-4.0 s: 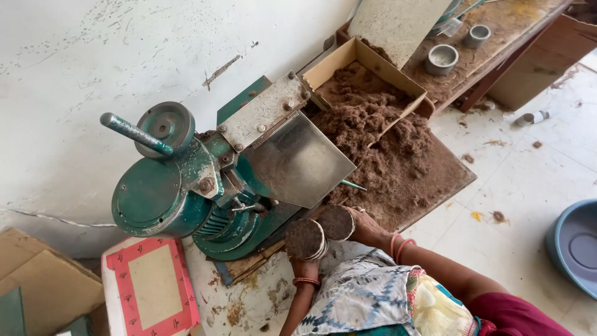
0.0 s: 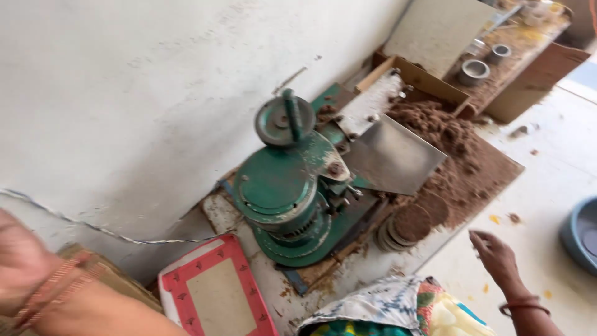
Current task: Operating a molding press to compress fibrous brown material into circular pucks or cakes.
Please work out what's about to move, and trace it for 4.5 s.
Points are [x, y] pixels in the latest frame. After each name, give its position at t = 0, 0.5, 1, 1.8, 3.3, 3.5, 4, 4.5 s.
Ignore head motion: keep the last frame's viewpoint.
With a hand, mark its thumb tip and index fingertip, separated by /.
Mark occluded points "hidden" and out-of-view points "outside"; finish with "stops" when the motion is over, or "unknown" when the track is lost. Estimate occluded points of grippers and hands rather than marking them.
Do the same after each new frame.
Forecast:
round mold of brown fiber: [410, 223] [387, 234] [377, 177] [369, 168] [337, 155] [334, 152] [351, 166] [331, 158]
right hand: [474, 239]/[475, 236] [404, 259]/[390, 210] [397, 203]/[379, 172] [389, 181]/[369, 160] [364, 161]/[354, 128] [358, 154]/[343, 130] [385, 171]/[363, 139] [359, 163]/[349, 131]

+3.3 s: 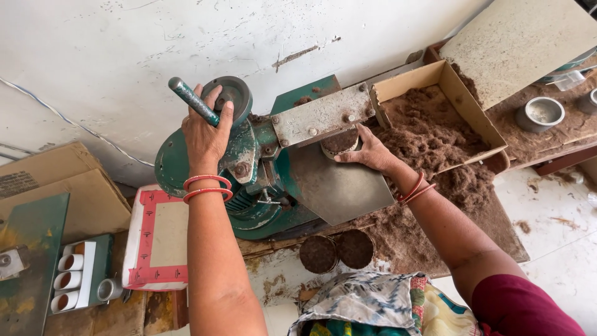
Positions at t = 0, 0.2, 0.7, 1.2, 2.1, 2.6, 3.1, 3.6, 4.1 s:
round mold of brown fiber: [340, 143] [337, 138] [345, 160] [334, 143] [340, 148] [335, 138] [339, 159] [330, 141] [332, 147]
right hand: [338, 160]/[360, 122] [333, 151]/[345, 119] [349, 181]/[358, 138] [335, 160]/[353, 122] [337, 173]/[353, 133] [327, 146]/[337, 117] [348, 181]/[349, 142] [332, 157]/[344, 123] [336, 165]/[345, 128]

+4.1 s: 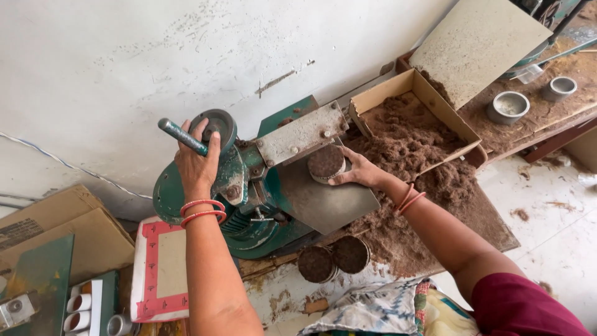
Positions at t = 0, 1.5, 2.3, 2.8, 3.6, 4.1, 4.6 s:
round mold of brown fiber: [326, 163] [378, 296] [285, 285] stops
round mold of brown fiber: [315, 264] [315, 264] [312, 263] [340, 189] [348, 184] [341, 167] [332, 156]
left hand: [216, 135]/[206, 120] [230, 125]/[220, 115] [230, 120]/[219, 108] [228, 125]/[218, 113] [226, 131]/[215, 116] stops
right hand: [332, 180]/[336, 144] [382, 312]/[380, 272] [319, 276]/[298, 248] [334, 200]/[328, 163] [348, 214]/[344, 156] [342, 192]/[347, 149] [331, 175]/[336, 139]

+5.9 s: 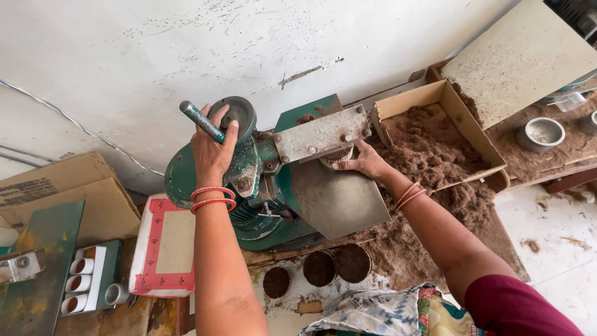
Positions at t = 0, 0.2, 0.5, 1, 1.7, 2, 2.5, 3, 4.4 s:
round mold of brown fiber: [337, 155] [338, 154] [346, 171] [337, 157] [344, 170] [339, 160] [339, 158] [342, 161] [284, 269]
right hand: [335, 166]/[340, 142] [334, 156]/[340, 136] [352, 193]/[349, 154] [337, 173]/[346, 136] [354, 195]/[352, 152] [340, 177]/[354, 141] [340, 176]/[349, 142] [340, 180]/[346, 145] [284, 294]/[289, 253]

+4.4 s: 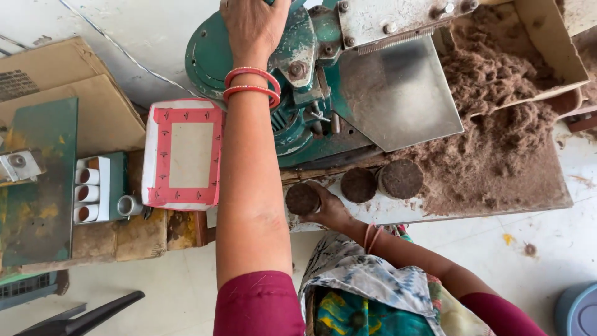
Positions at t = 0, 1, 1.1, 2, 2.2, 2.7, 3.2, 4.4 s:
round mold of brown fiber: [358, 185] [414, 110] [418, 107] [414, 98] [421, 99] [397, 81] [389, 66] [387, 63]
right hand: [303, 224]/[309, 183] [389, 131]/[408, 66] [392, 142]/[405, 71] [400, 126]/[393, 88] [402, 136]/[423, 65] [393, 111]/[403, 60] [385, 84]/[393, 46] [385, 63]/[382, 43]

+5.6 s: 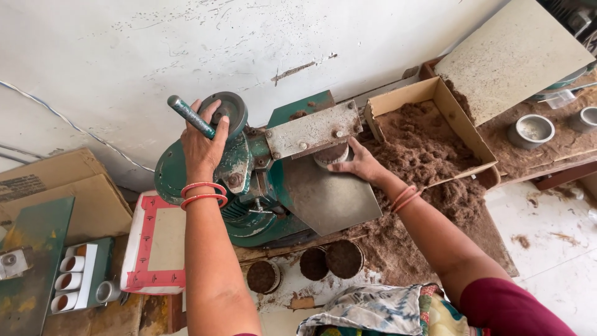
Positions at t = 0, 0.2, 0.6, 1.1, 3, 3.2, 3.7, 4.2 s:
round mold of brown fiber: [330, 154] [339, 174] [333, 158] [332, 159] [258, 266] stops
round mold of brown fiber: [314, 264] [314, 264] [314, 264] [314, 264] [314, 264] [309, 252] [322, 206] [344, 188]
left hand: [226, 119]/[218, 102] [227, 119]/[219, 102] [228, 121]/[220, 104] [227, 120]/[218, 103] [236, 104]/[229, 104] [239, 105]/[232, 96] [237, 105]/[229, 90] [233, 109]/[225, 93]
right hand: [332, 166]/[342, 140] [346, 194]/[346, 154] [332, 176]/[345, 139] [333, 175]/[342, 138] [270, 286]/[269, 242] [311, 269]/[294, 240] [317, 217]/[308, 176] [336, 209]/[336, 159]

